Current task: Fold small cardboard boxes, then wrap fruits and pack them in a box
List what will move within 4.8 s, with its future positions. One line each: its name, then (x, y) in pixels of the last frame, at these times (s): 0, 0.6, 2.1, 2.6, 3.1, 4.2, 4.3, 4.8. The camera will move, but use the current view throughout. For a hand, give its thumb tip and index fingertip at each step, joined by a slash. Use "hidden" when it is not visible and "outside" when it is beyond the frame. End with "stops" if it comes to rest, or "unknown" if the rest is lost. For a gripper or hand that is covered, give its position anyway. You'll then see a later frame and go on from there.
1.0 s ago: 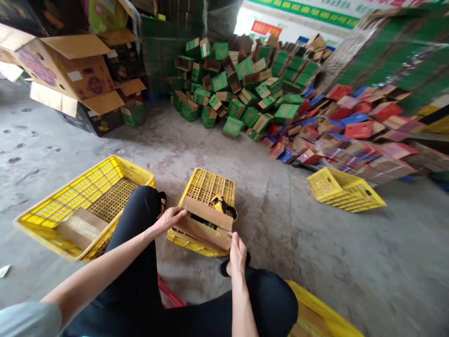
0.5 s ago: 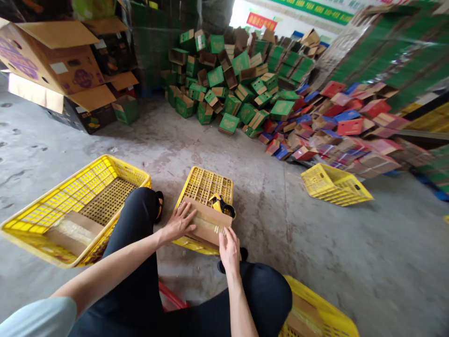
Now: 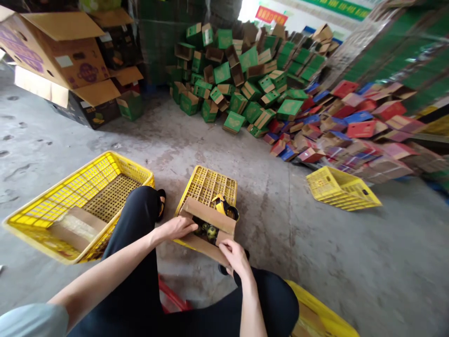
left hand: (197, 225)/(191, 232) (199, 249)/(200, 235) (199, 247)/(199, 235) (205, 233)/(199, 230) (194, 226)/(189, 222) (191, 238)/(183, 208) stops
right hand: (222, 241)/(220, 245) (214, 250)/(212, 241) (219, 217)/(222, 209) (217, 216)/(222, 208) (217, 217)/(223, 209) (234, 235)/(237, 217) (243, 239)/(242, 222) (224, 236)/(233, 231)

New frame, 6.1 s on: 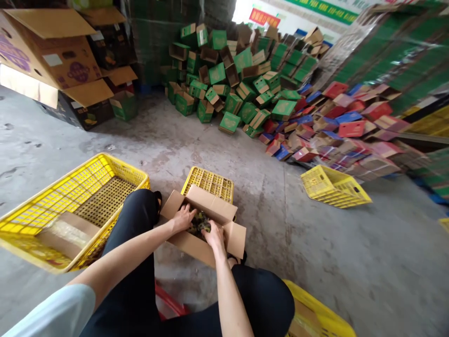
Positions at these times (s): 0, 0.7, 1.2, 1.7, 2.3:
plastic-wrapped green fruits: (200, 223) (200, 223) (201, 224) (202, 226) (211, 229)
left hand: (194, 223)/(198, 212) (194, 212)/(199, 207) (195, 232)/(195, 227) unknown

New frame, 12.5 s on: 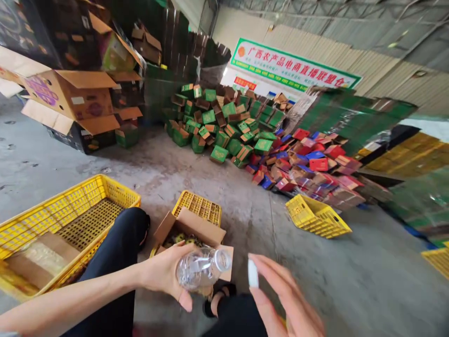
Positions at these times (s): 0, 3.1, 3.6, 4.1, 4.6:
left hand: (190, 324)/(205, 262) (181, 256)/(183, 248) (180, 254)/(184, 248) (177, 252)/(184, 241) (184, 248)/(192, 235)

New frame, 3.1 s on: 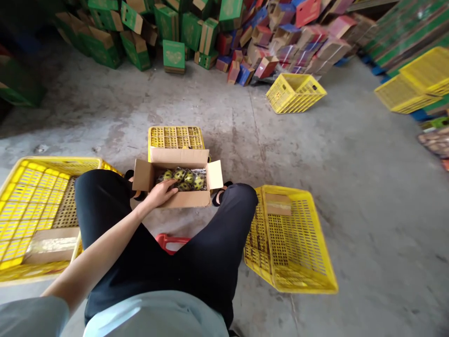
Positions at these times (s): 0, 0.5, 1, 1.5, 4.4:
plastic-wrapped green fruits: (183, 179) (183, 179) (183, 179) (183, 176) (168, 172)
left hand: (178, 189)/(179, 181) (177, 188)/(179, 181) (173, 188)/(176, 176) (180, 180)/(182, 167) unknown

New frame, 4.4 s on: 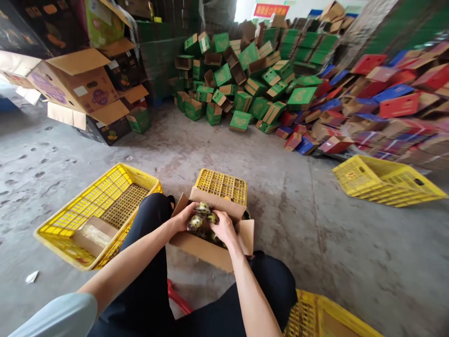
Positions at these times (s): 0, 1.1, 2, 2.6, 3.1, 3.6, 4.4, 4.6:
plastic-wrapped green fruits: (201, 218) (199, 214) (211, 227) (215, 231) (210, 228) (213, 230) (207, 227) (206, 230)
right hand: (214, 223)/(213, 211) (202, 228)/(203, 214) (219, 234)/(221, 217) (230, 229)/(227, 229) (226, 229)/(222, 220) (225, 223)/(221, 225) unknown

